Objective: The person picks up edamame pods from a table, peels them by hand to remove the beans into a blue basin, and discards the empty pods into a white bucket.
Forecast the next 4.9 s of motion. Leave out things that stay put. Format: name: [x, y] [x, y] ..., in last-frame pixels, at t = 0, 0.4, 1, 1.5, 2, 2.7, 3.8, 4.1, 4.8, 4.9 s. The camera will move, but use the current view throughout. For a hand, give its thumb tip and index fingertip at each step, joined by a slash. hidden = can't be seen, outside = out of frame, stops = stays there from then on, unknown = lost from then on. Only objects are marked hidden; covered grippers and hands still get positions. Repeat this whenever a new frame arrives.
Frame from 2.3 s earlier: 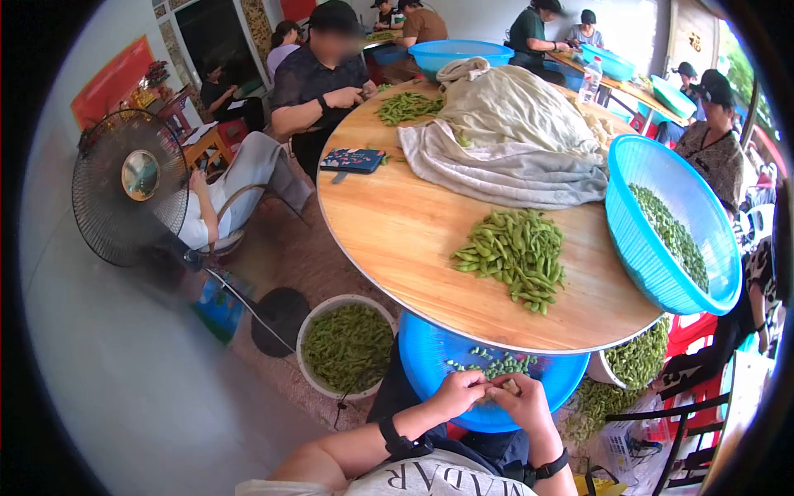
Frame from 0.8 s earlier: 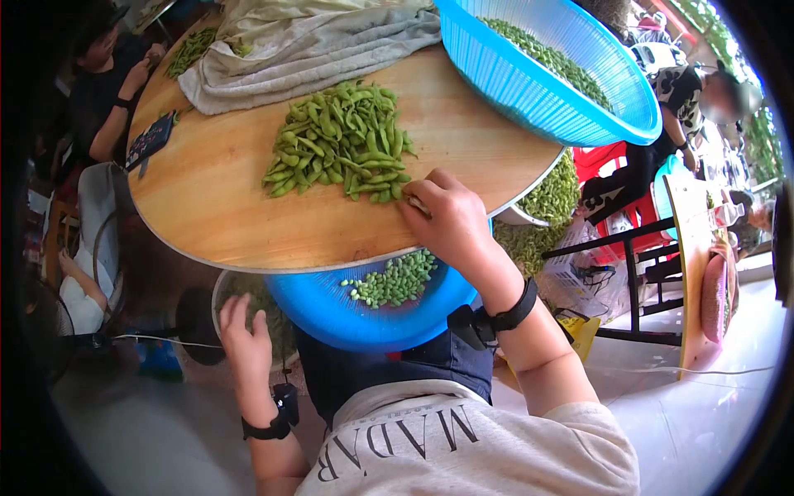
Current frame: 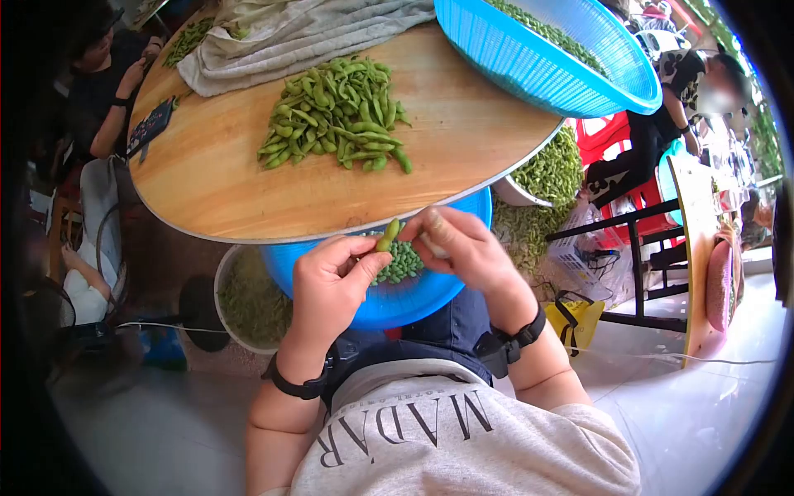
green edamame pod: [388, 234] [386, 252] [386, 256] [386, 262] [384, 262] [394, 253] [366, 274] hidden hidden hidden
green edamame pod: [402, 159] [402, 159] [402, 159] [402, 159] [402, 159] [402, 159] [402, 159] [402, 159] [392, 248] [389, 248]
left hand: [382, 256]/[381, 247] [379, 267]/[380, 257] [381, 264]/[380, 259] [374, 262]/[382, 267] [375, 261]/[382, 270] [387, 262]/[386, 252] [361, 275]/[362, 274] [249, 294]/[234, 271] [389, 265]/[392, 256] [389, 268]/[387, 255]
right hand: [427, 216]/[405, 240] [395, 239]/[396, 267] [393, 250]/[398, 270] [394, 261]/[397, 275] [387, 272]/[391, 255] [403, 253]/[403, 253] [395, 266]/[385, 252] [413, 178]/[428, 169] [426, 231]/[426, 222] [431, 216]/[421, 244]

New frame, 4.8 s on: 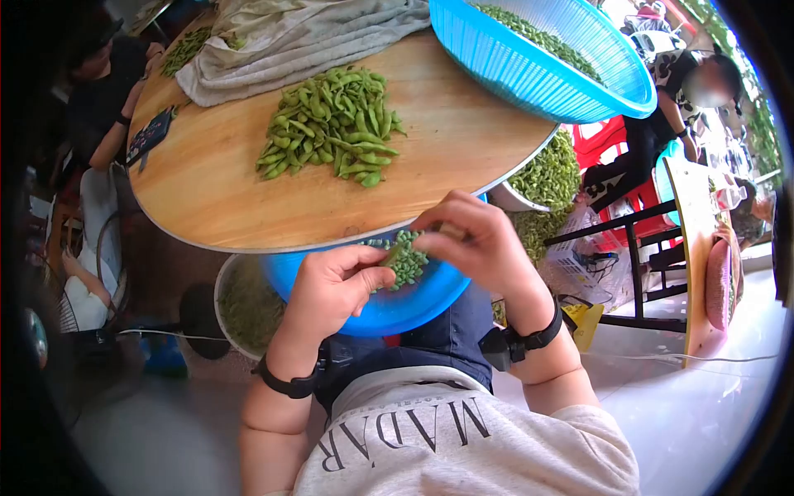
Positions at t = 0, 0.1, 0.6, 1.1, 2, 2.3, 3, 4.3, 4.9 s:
green edamame pod: [376, 149] [376, 149] [376, 149] [376, 149] [376, 149] [376, 149] [377, 149] [375, 268] [390, 264]
left hand: [386, 274]/[389, 264] [386, 276]/[384, 264] [390, 282]/[388, 271] [370, 258]/[384, 270] [375, 265]/[377, 276] [383, 267]/[388, 281] [276, 300]/[272, 291] [371, 285]/[367, 279] [386, 280]/[379, 277]
right hand: [422, 240]/[422, 231] [426, 225]/[417, 253] [397, 252]/[402, 281] [398, 259]/[399, 278] [390, 276]/[397, 260] [392, 278]/[395, 262] [403, 152]/[405, 145] [381, 265]/[382, 284] [400, 251]/[403, 279]

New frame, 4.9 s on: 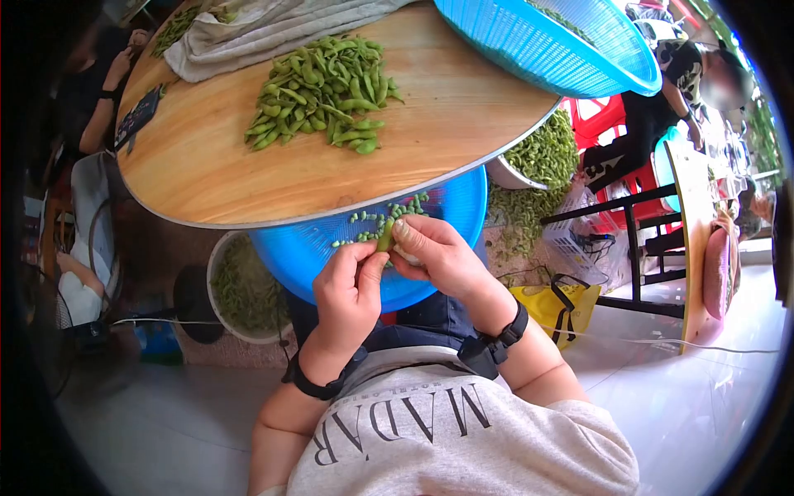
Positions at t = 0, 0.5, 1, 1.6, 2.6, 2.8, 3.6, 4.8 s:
green edamame pod: [386, 236] [399, 236] [411, 236] [394, 244] [399, 245] [394, 241] [391, 258] [361, 245]
left hand: [382, 253]/[375, 249] [368, 231]/[376, 238] [405, 252]/[401, 250] [389, 253]/[389, 251] [403, 260]/[397, 255] [387, 248]/[392, 260] [385, 242]/[390, 249] [358, 241]/[357, 242]
right hand: [397, 221]/[400, 251] [387, 252]/[390, 256] [434, 224]/[416, 245] [414, 246]/[408, 255] [409, 250]/[407, 245] [403, 246]/[403, 243] [410, 256]/[419, 255] [400, 231]/[398, 219]

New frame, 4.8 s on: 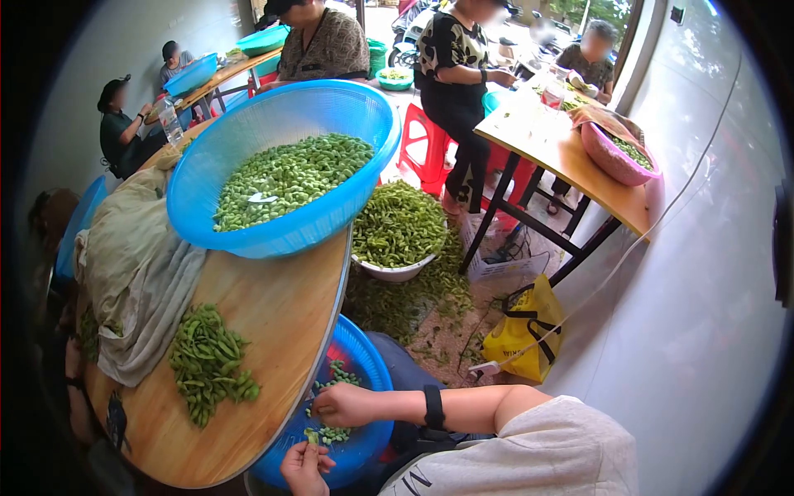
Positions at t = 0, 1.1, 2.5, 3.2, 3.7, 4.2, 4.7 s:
green edamame pod: [311, 439] [307, 459] hidden hidden hidden hidden hidden
green edamame pod: hidden hidden [225, 395] [287, 452] [292, 460] [291, 461] [308, 467]
left hand: [304, 441]/[306, 441] [317, 458]/[324, 462] [258, 457]/[257, 446] [301, 458]/[286, 451] [303, 465]/[290, 459] [281, 466]/[295, 465] [305, 466]/[311, 469]
right hand: [321, 419]/[315, 411] [314, 437]/[306, 426] [238, 394]/[234, 385] [277, 441]/[296, 456] [282, 453]/[301, 462] [296, 455]/[310, 458] [307, 468]/[306, 456]

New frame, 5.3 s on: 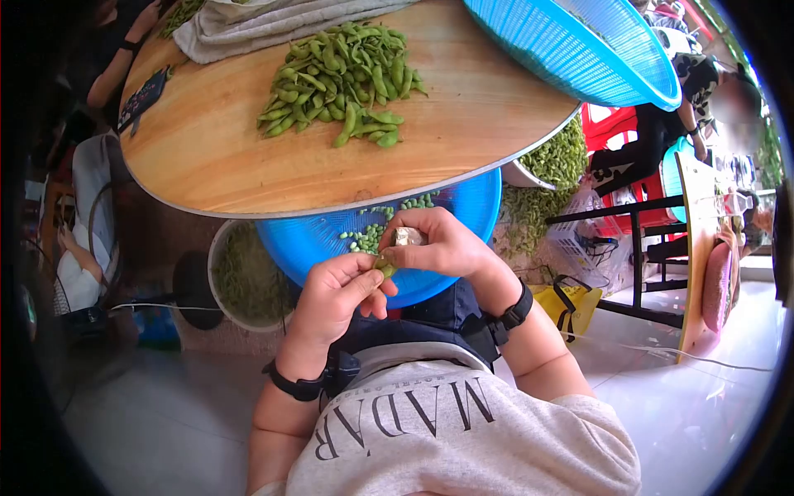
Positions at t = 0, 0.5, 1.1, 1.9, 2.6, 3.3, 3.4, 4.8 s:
green edamame pod: [385, 265] [361, 248] hidden hidden hidden hidden hidden hidden
green edamame pod: [347, 124] [347, 124] [343, 118] [379, 255] [386, 248] [377, 242] [382, 245] [396, 234]
left hand: [379, 270]/[389, 273] [359, 250]/[357, 251] [223, 288]/[214, 264] [377, 276]/[372, 263] [382, 262]/[385, 258] [361, 245]/[373, 249] [368, 247]/[379, 253] [390, 240]/[393, 235]
right hand: [388, 257]/[387, 251] [388, 234]/[387, 216] [349, 105]/[343, 92] [398, 242]/[389, 271] [394, 240]/[399, 261] [400, 245]/[400, 242] [384, 258]/[390, 228] [406, 232]/[412, 245]

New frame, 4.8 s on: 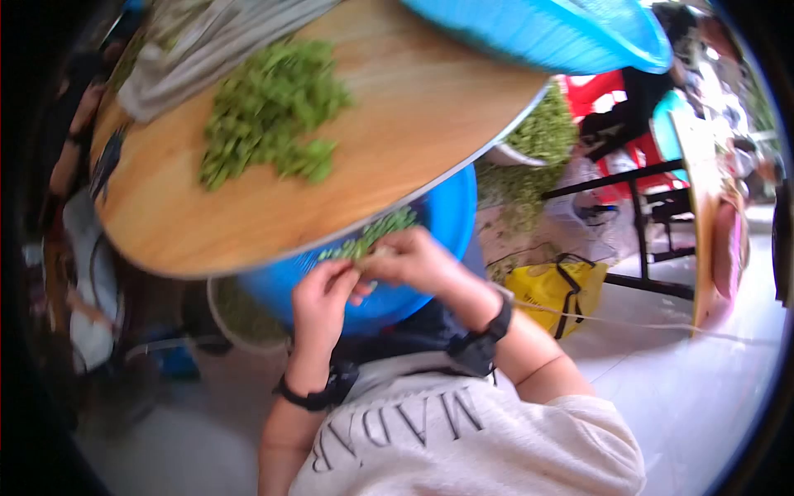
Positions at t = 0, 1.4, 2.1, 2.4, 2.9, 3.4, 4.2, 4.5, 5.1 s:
green edamame pod: [315, 147] [315, 147] [338, 251] [344, 270] [347, 275] [348, 268] [355, 271] [351, 279] [358, 279]
left hand: [352, 271]/[355, 264] [229, 312]/[212, 299] [322, 279]/[315, 266] [338, 301]/[328, 291] [340, 311]/[329, 306] [345, 301]/[341, 294] [345, 296]/[350, 295] [326, 282]/[335, 290] [346, 293]/[345, 295]
right hand: [365, 262]/[376, 272] [352, 163]/[354, 148] [354, 238]/[356, 242] [349, 269]/[349, 304] [350, 286]/[355, 313] [344, 287]/[353, 300] [350, 294]/[362, 298] [351, 302]/[363, 297] [365, 294]/[368, 278]

